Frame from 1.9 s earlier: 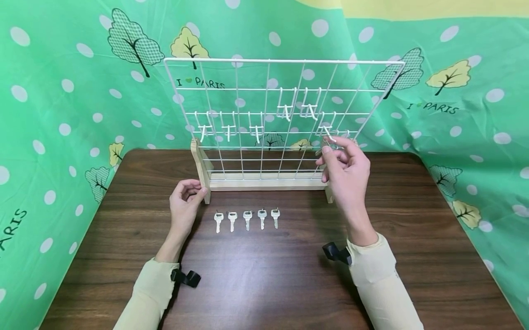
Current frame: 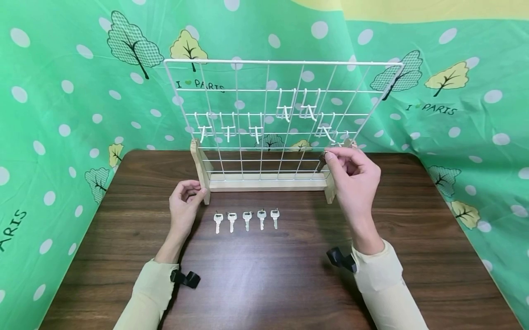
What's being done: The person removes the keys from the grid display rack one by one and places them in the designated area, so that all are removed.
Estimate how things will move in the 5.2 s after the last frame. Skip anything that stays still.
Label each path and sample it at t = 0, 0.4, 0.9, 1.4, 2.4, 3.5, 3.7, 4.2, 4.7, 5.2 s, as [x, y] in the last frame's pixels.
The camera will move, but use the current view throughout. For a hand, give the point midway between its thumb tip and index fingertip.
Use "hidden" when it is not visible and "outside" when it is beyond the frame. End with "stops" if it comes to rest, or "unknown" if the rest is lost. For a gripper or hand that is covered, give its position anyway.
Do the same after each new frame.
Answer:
silver key: [322, 161] [317, 170] [310, 180] [305, 192] [292, 212] [287, 216] stops
right hand: [337, 152] [330, 160] [326, 173] [318, 183] [300, 202] [296, 208] [296, 208] [296, 209] [293, 212] [291, 215]

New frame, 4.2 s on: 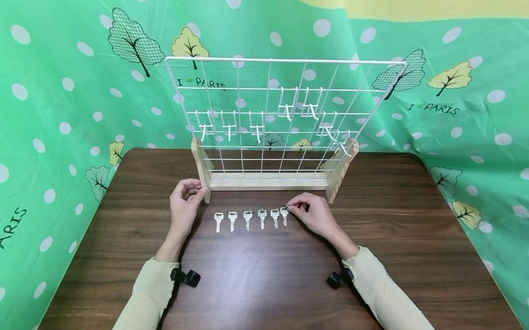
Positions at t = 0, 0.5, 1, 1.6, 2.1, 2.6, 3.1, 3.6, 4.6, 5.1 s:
right hand: [296, 208] [293, 211] [291, 214] [293, 216] [294, 216] [295, 212] [302, 199] [309, 191] [338, 171] [349, 159]

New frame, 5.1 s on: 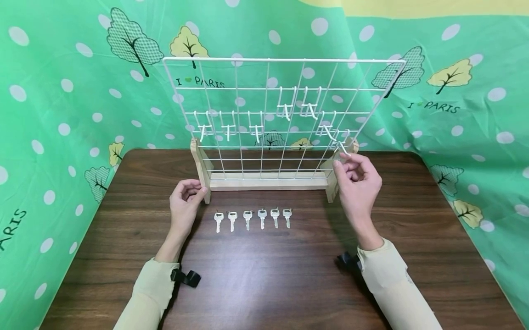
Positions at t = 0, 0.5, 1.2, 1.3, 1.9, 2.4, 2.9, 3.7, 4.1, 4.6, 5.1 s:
silver key: [336, 151] [336, 151] [336, 151] [336, 151] [340, 154] [343, 156] [344, 159] [345, 166] [340, 173] [331, 186] [313, 197]
right hand: [349, 159] [348, 154] [347, 149] [348, 150] [352, 151] [355, 151] [361, 155] [364, 161] [358, 168] [345, 179] [327, 191]

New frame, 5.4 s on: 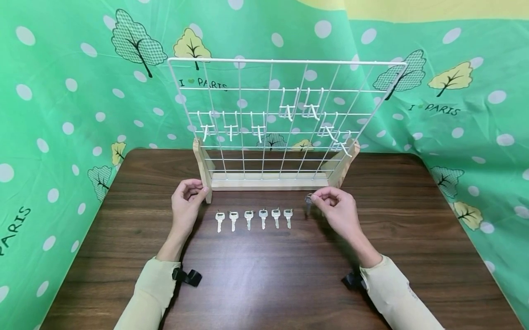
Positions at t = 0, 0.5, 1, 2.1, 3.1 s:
silver key: [308, 204] [303, 213] [303, 215] [301, 217] hidden
right hand: [322, 198] [315, 208] stops

